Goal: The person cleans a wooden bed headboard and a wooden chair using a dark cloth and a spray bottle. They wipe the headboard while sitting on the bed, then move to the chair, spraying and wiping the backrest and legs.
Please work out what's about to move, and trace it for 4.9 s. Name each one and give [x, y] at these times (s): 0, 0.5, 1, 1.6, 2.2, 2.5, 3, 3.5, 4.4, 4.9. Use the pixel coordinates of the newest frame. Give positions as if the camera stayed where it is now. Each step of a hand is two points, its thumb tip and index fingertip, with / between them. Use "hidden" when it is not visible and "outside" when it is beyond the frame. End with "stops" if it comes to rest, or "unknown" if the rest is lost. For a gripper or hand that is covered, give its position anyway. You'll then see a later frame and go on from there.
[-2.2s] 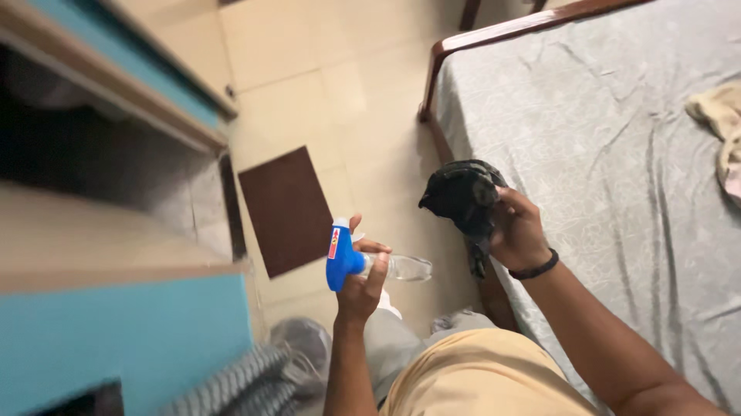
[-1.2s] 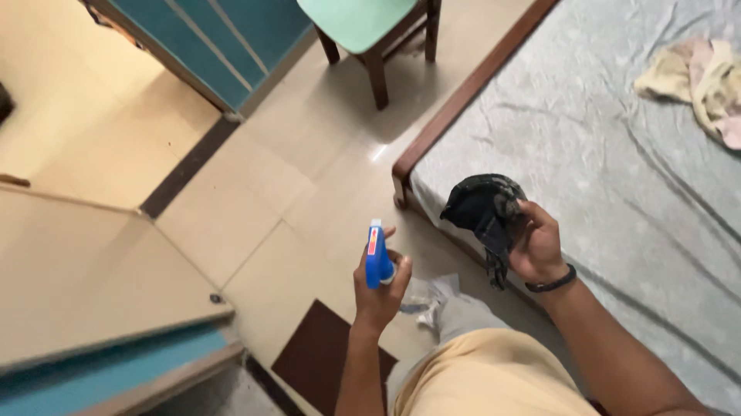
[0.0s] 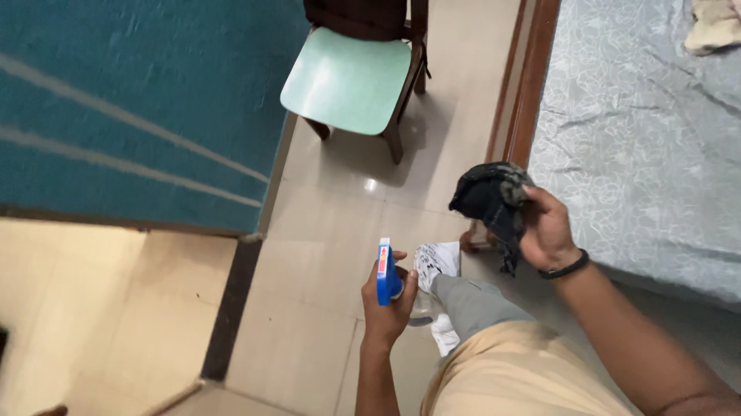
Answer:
clear spray bottle with blue trigger head: [396, 287] [357, 155] [322, 52] outside outside outside outside outside [454, 58] [442, 63]
dark checked cloth: [491, 201] [457, 94] [446, 24] outside outside outside outside outside [477, 22] [429, 76]
maroon seat cushion: [357, 17] [357, 17] [357, 17] [357, 17] [357, 17] [357, 17] outside outside [394, 34] [360, 69]
left hand: [414, 272]/[402, 257] [374, 144]/[366, 128] [343, 37]/[335, 31] outside outside outside outside outside [447, 44]/[435, 49] [437, 52]/[425, 57]
right hand: [526, 184]/[498, 179] [489, 79]/[467, 80] [477, 6]/[462, 7] outside outside outside outside outside [466, 3]/[463, 17] [412, 72]/[406, 67]

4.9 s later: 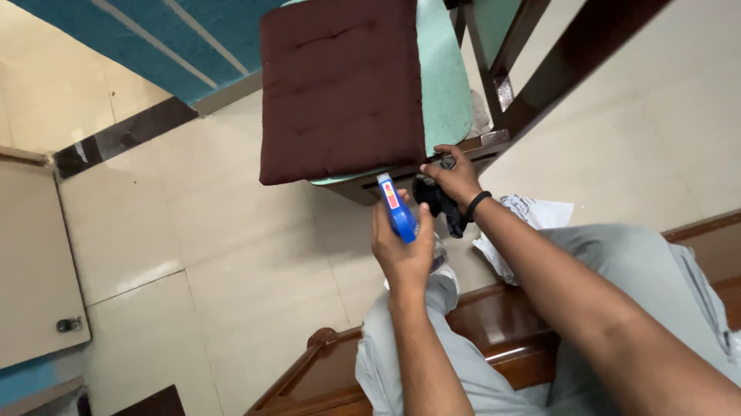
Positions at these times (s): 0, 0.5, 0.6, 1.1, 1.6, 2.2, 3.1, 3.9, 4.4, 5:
clear spray bottle with blue trigger head: [408, 229] [399, 227] [391, 235] [415, 263] [401, 240] [387, 236] [396, 237] [462, 237] [454, 240] [438, 247]
dark checked cloth: [438, 194] [412, 187] [418, 187] [482, 199] [450, 108] [403, 123] [468, 194] [608, 123] [729, 236] [554, 229]
wooden chair with mint green seat: [454, 88] [454, 88] [454, 88] [454, 88] [454, 88] [454, 88] [454, 88] [492, 80] [575, 103] [545, 98]
maroon seat cushion: [340, 92] [344, 83] [361, 97] [409, 152] [368, 99] [326, 78] [371, 87] [573, 256] stops
left hand: [424, 208]/[401, 193] [412, 204]/[386, 192] [398, 207]/[372, 198] [415, 227]/[394, 217] [408, 208]/[390, 202] [389, 209]/[372, 207] [404, 210]/[385, 205] [481, 215]/[459, 195] [477, 215]/[454, 195] [455, 220]/[432, 202]
right hand: [424, 167]/[434, 150] [394, 150]/[399, 158] [410, 145]/[407, 148] [484, 159]/[482, 148] [457, 33]/[468, 21] [391, 66]/[404, 79] [474, 152]/[493, 150] [581, 34]/[597, 47] [625, 149]/[644, 162] [530, 234]/[557, 195]

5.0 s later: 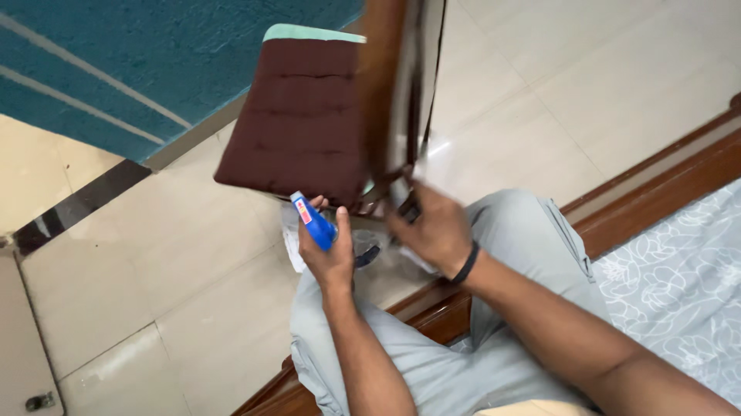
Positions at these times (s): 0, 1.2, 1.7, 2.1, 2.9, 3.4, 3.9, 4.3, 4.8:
clear spray bottle with blue trigger head: [331, 236] [295, 262] [274, 241] [280, 269] [400, 280] [409, 284] [359, 302] [389, 272] [392, 290]
dark checked cloth: [405, 201] [466, 51] [509, 151] [525, 105] [442, 213] stops
wooden chair with mint green seat: [382, 104] [337, 122] [362, 139] [368, 122] [389, 98] stops
left hand: [340, 211]/[319, 200] [294, 234]/[260, 242] [270, 215]/[237, 220] [279, 238]/[254, 237] [411, 253]/[394, 241] [423, 270]/[399, 255] [360, 271]/[350, 264] [362, 229]/[353, 241] [395, 261]/[375, 261]
right hand: [384, 208]/[405, 175] outside/[480, 7] [527, 103]/[545, 78] [562, 50]/[556, 31] [469, 169]/[454, 174] [459, 178]/[453, 178] stops

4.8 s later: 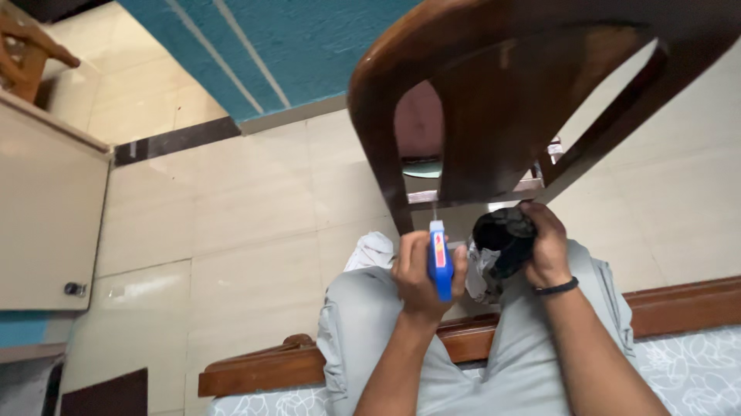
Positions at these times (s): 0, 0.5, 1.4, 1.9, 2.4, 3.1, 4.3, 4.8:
clear spray bottle with blue trigger head: [447, 268] [465, 311] [464, 336] [469, 316] [459, 315] [437, 311] [441, 298] [441, 308]
dark checked cloth: [505, 238] [501, 238] [496, 237] [491, 245] [489, 249] [489, 250] [467, 269] [466, 265]
left hand: [459, 244]/[440, 239] [507, 299]/[482, 277] [534, 340]/[513, 304] [533, 309]/[516, 280] [524, 301]/[508, 275] [478, 286]/[461, 265] [479, 271]/[464, 253] [504, 308]/[477, 260]
right hand: [529, 209]/[523, 205] [523, 213]/[516, 211] [513, 208]/[506, 210] [503, 216]/[497, 217] [495, 218]/[491, 221] [495, 219]/[491, 221] [484, 276]/[442, 249] [459, 340]/[441, 294]

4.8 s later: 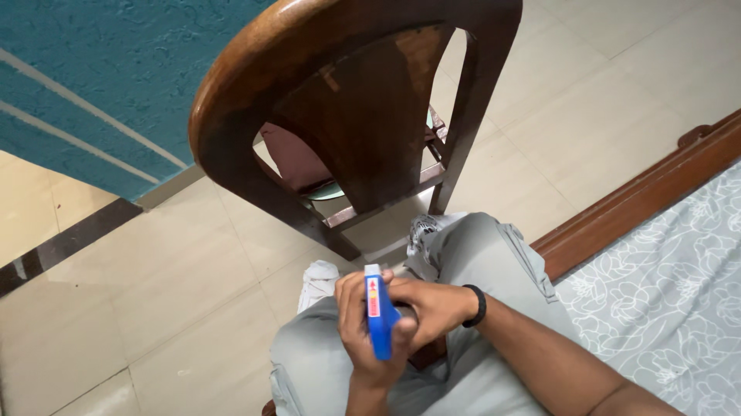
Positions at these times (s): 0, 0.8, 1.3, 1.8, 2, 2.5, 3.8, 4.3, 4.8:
clear spray bottle with blue trigger head: [389, 321] [460, 275] [686, 291] [662, 291] [666, 297] [652, 298] stops
dark checked cloth: [388, 278] [386, 271] [405, 278] [410, 279] [415, 282] [493, 299] [326, 200] [336, 195] [338, 210]
wooden chair with mint green seat: [364, 125] [364, 125] [364, 125] [364, 125] [364, 125] [364, 125] [376, 119] [385, 131] [390, 141]
left hand: [418, 317]/[387, 275] [376, 285]/[361, 269] [384, 275]/[373, 263] [392, 280]/[382, 267] [397, 281]/[388, 267] [471, 307]/[463, 288] [327, 221]/[313, 210] [340, 206]/[324, 195] [352, 226]/[335, 212]
right hand: [405, 354]/[374, 315] [449, 300]/[448, 266] [690, 273]/[718, 266] [662, 277]/[715, 271] [672, 282]/outside [680, 305]/outside [435, 137]/[437, 140] [431, 143]/[420, 129] [445, 157]/[431, 159]

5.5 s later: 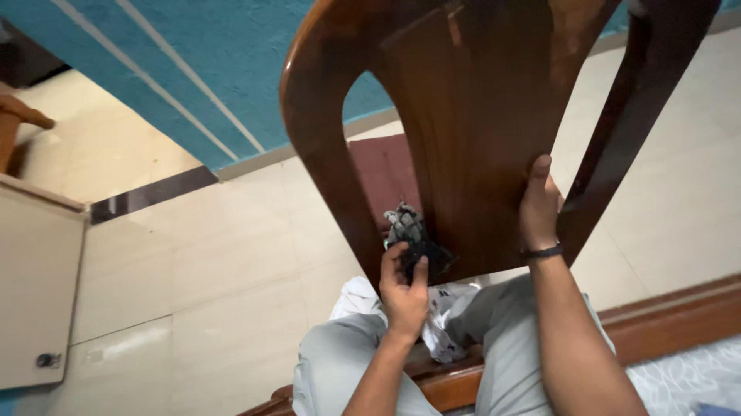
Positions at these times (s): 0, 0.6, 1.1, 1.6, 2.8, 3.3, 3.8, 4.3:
dark checked cloth: [412, 238] [348, 213] [353, 204] [354, 200] [371, 231] [365, 223] stops
wooden chair with mint green seat: [482, 146] [467, 128] [456, 130] [460, 134] [455, 138] [455, 141] [454, 139] [459, 145]
left hand: [423, 259]/[408, 244] [368, 224]/[352, 211] [376, 215]/[362, 205] [374, 219]/[366, 200] [390, 244]/[389, 219] [388, 241]/[385, 214] [386, 238]/[385, 213] [384, 246]/[382, 218]
right hand: [545, 161]/[520, 167] [520, 134]/[524, 138] [474, 161]/[530, 136] [459, 173]/[532, 141] [462, 175]/[524, 139] [463, 178]/[525, 144] [465, 179]/[527, 149] [466, 186]/[529, 155]

